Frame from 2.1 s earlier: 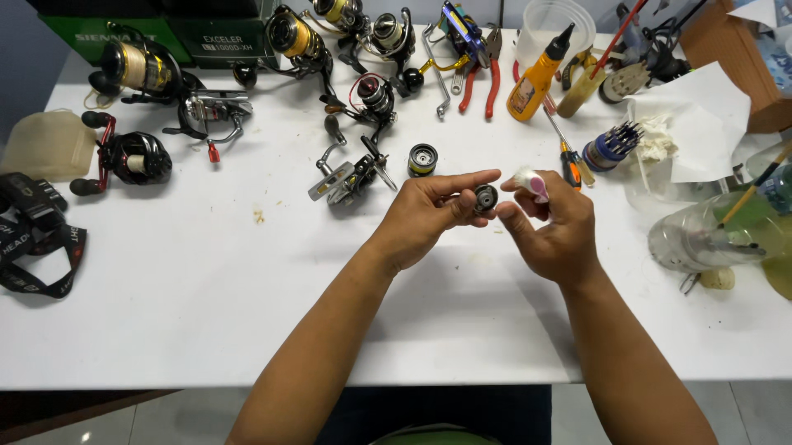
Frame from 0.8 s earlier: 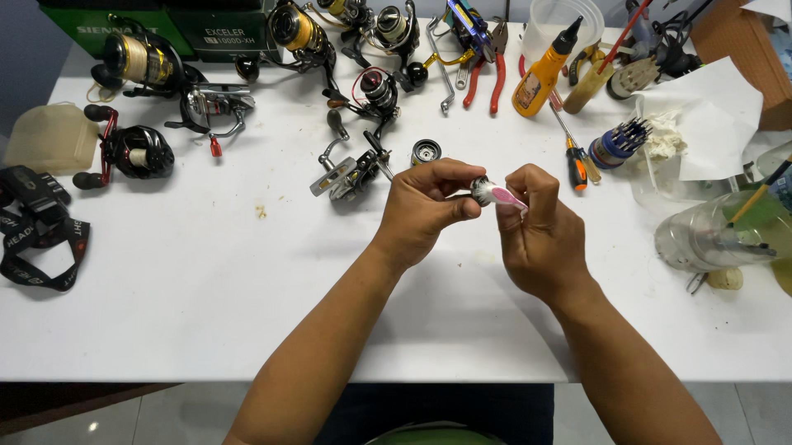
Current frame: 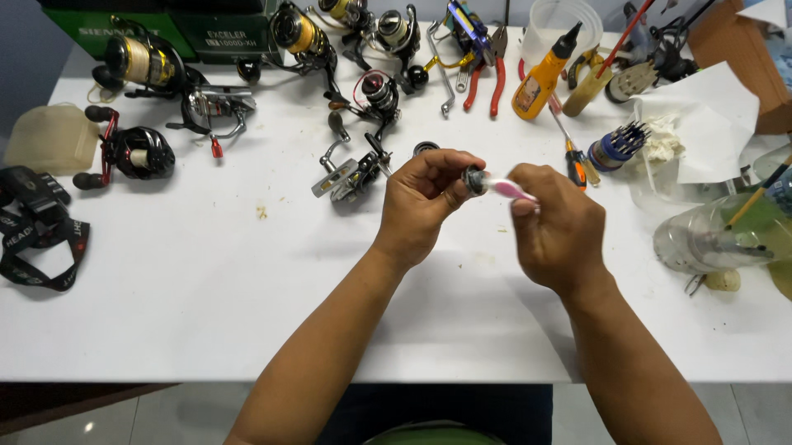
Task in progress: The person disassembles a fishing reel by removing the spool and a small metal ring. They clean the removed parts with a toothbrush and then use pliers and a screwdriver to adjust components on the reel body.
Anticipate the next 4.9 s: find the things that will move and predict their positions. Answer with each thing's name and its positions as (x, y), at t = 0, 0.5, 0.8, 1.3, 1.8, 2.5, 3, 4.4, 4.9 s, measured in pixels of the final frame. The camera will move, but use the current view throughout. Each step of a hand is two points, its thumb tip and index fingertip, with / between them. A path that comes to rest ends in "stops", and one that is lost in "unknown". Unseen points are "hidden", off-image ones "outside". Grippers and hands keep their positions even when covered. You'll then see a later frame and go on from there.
small round drag knob: (474, 180) (466, 179) (488, 201) (492, 209) (484, 193) (533, 149) (557, 158) (546, 157) (546, 157)
pink and white toothbrush: (517, 193) (538, 183) (562, 230) (551, 222) (536, 186) (579, 138) (593, 147) (677, 136) hidden
left hand: (468, 179)/(467, 161) (462, 177)/(465, 158) (477, 196)/(492, 176) (486, 204)/(504, 188) (478, 191)/(489, 177) (472, 186)/(470, 166) (481, 203)/(485, 187) (478, 208)/(489, 192) (480, 210)/(490, 193)
right hand: (527, 195)/(514, 173) (519, 195)/(520, 166) (502, 219)/(525, 184) (574, 223)/(544, 204) (542, 183)/(539, 182) (536, 157)/(543, 149) (567, 160)/(567, 151) (677, 143)/(681, 128) (646, 133)/(648, 117)

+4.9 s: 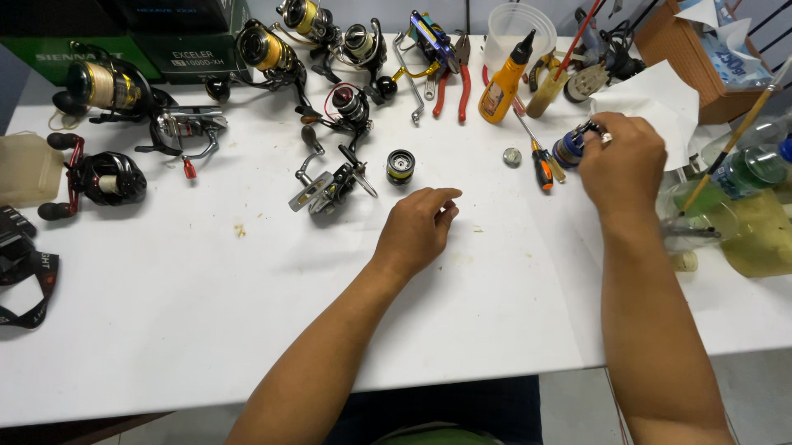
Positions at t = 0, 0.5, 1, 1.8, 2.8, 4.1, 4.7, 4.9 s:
blue screwdriver bit holder: (573, 146) (569, 143) (562, 106) (571, 108) stops
black spinning reel with red-trimmed spool: (349, 109) (349, 109) (349, 109) (349, 109) (268, 89) (257, 111) stops
black spool with yellow line: (400, 166) (400, 166) (400, 166) (400, 166) (400, 166) (438, 137) (484, 144) (484, 144)
left hand: (453, 211)/(460, 194) (451, 212)/(459, 196) (451, 210)/(458, 194) (446, 207)/(452, 197) (445, 223)/(448, 224) (428, 231)/(441, 226) stops
right hand: (599, 129)/(599, 114) (558, 143)/(594, 105) (557, 117)/(582, 74) (550, 155)/(552, 140) (269, 107)/(235, 79) (437, 153)/(432, 119) (494, 171)/(493, 117) (513, 165)/(513, 145)

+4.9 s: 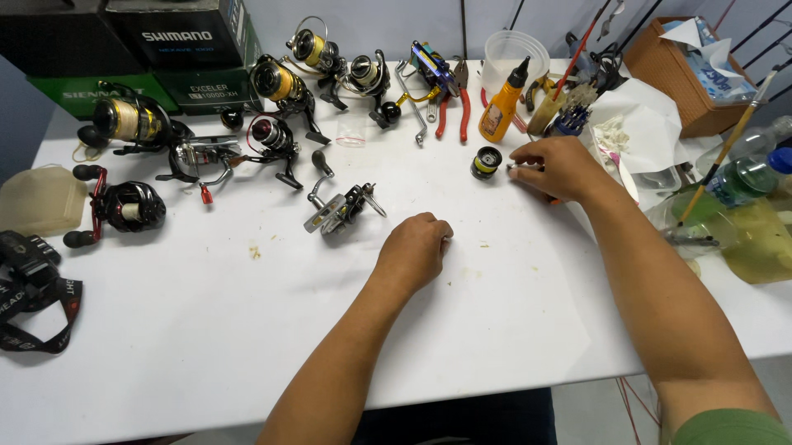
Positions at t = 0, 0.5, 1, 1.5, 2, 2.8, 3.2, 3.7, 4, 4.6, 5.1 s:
small round drag knob: (512, 169) (528, 161) stops
silver and black spinning reel body: (342, 208) (342, 208) (342, 208) (342, 208) (375, 213) (435, 256) (438, 262) (438, 261) (436, 255) (435, 264) (426, 263)
left hand: (439, 243)/(445, 236) (441, 244)/(447, 237) (440, 244)/(447, 236) (357, 231)/(291, 170) (391, 232)/(380, 193) (449, 283)/(453, 239) (447, 290)/(460, 246) (446, 289)/(461, 248) (447, 282)/(458, 243) (444, 287)/(455, 247) (452, 286)/(452, 247)
right hand: (515, 179)/(514, 160) (521, 174)/(520, 159) (556, 176)/(562, 174) (548, 173)/(561, 166) (497, 161)/(497, 158) (493, 269)/(471, 246) (493, 273)/(478, 250) (495, 273)/(478, 250) (495, 261)/(476, 244) (486, 276)/(476, 251) (470, 267)/(468, 251)

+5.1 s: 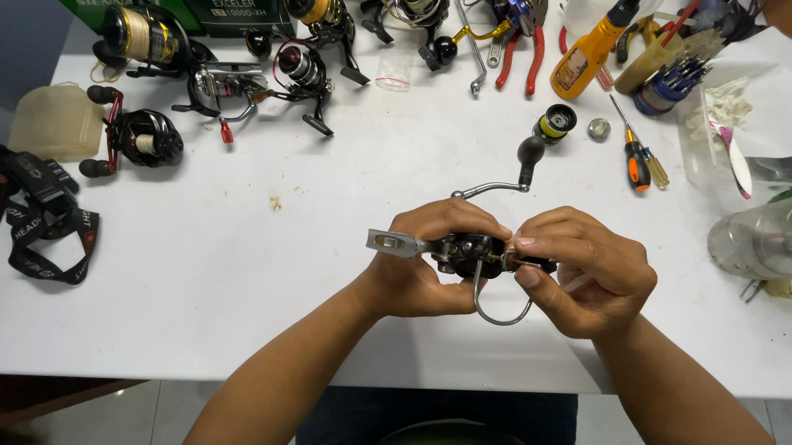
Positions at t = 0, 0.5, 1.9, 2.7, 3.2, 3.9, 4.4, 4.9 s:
silver and black spinning reel body: (465, 252) (466, 253) (459, 245) (470, 258) (467, 268) (476, 288) (462, 235) (465, 180)
small metal ring clip: (509, 258) (507, 259) (503, 251) (511, 267) (510, 284) (508, 311) (502, 244) (497, 191)
left hand: (493, 283)/(503, 238) (462, 284)/(492, 208) (481, 274)/(484, 218) (487, 286)/(493, 237) (479, 297)/(501, 236) (470, 316)/(510, 268) (475, 263)/(493, 209) (472, 205)/(451, 134)
right hand: (520, 265)/(521, 245) (516, 258)/(516, 247) (514, 258)/(516, 245) (502, 278)/(515, 251) (517, 306)/(527, 254) (503, 327)/(513, 284) (502, 266)/(508, 234) (498, 205)/(508, 177)

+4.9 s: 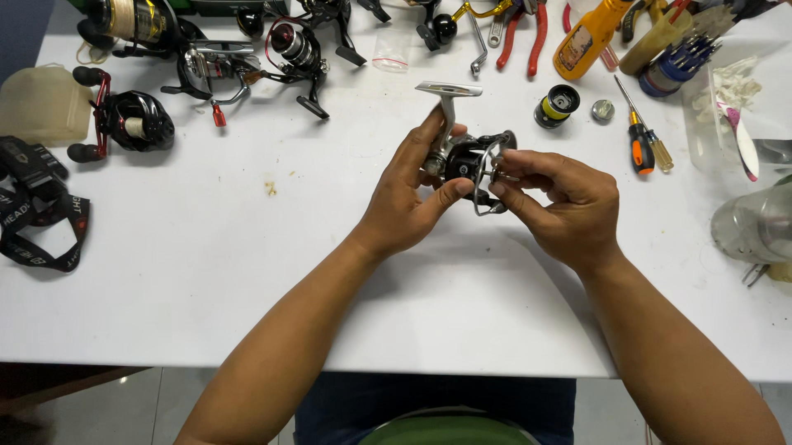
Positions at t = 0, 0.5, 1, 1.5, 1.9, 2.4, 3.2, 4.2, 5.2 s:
silver and black spinning reel body: (462, 161) (471, 175) (463, 193) (469, 202) (473, 206) (468, 202) (464, 196) (466, 198) (470, 199)
small metal ring clip: (495, 172) (493, 175) (483, 196) (489, 200) (489, 200) (497, 212) hidden (500, 211) (501, 213)
left hand: (469, 186)/(447, 112) (465, 180)/(474, 165) (474, 199)/(477, 186) (475, 198)/(480, 191) (472, 196)/(477, 201) (479, 211)/(485, 201) (485, 225)/(494, 201) (487, 214)/(483, 178) (483, 216)/(492, 198)
right hand: (496, 187)/(507, 157) (494, 189)/(507, 157) (491, 203)/(498, 173) (499, 207)/(499, 187) (492, 210)/(498, 195) (497, 218)/(502, 196) (498, 220)/(511, 215) (489, 226)/(507, 201) (492, 230)/(518, 208)

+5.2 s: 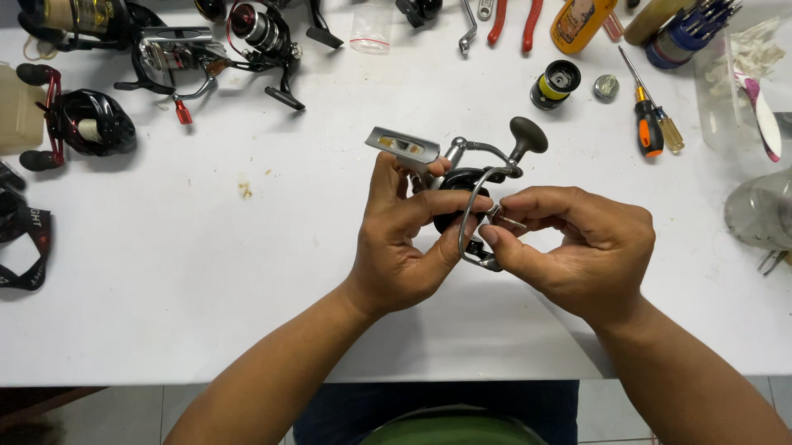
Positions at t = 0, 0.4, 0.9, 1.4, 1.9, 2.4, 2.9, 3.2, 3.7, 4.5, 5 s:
silver and black spinning reel body: (458, 201) (459, 202) (457, 201) (458, 198) (455, 200) (461, 201) (462, 199) (456, 195) (427, 171) (408, 147) (421, 157)
small metal ring clip: (494, 214) (493, 213) (489, 214) (489, 213) (484, 214) (486, 217) (486, 216) (487, 215) (584, 128) (493, 88) (493, 94)
left hand: (473, 220)/(483, 200) (468, 220)/(482, 199) (465, 215)/(482, 199) (466, 210)/(484, 198) (459, 207)/(478, 199) (465, 215)/(482, 204) (461, 210)/(477, 202) (457, 205)/(473, 197) (435, 182)/(449, 169) (404, 147)/(414, 134) (412, 152)/(429, 142)
right hand: (484, 232)/(513, 206) (487, 225)/(506, 206) (485, 226)/(503, 205) (487, 226)/(505, 203) (477, 231)/(500, 203) (483, 225)/(503, 211) (484, 230)/(506, 206) (483, 231)/(507, 205) (565, 150)/(589, 133) (506, 95)/(506, 85) (534, 70)/(530, 64)

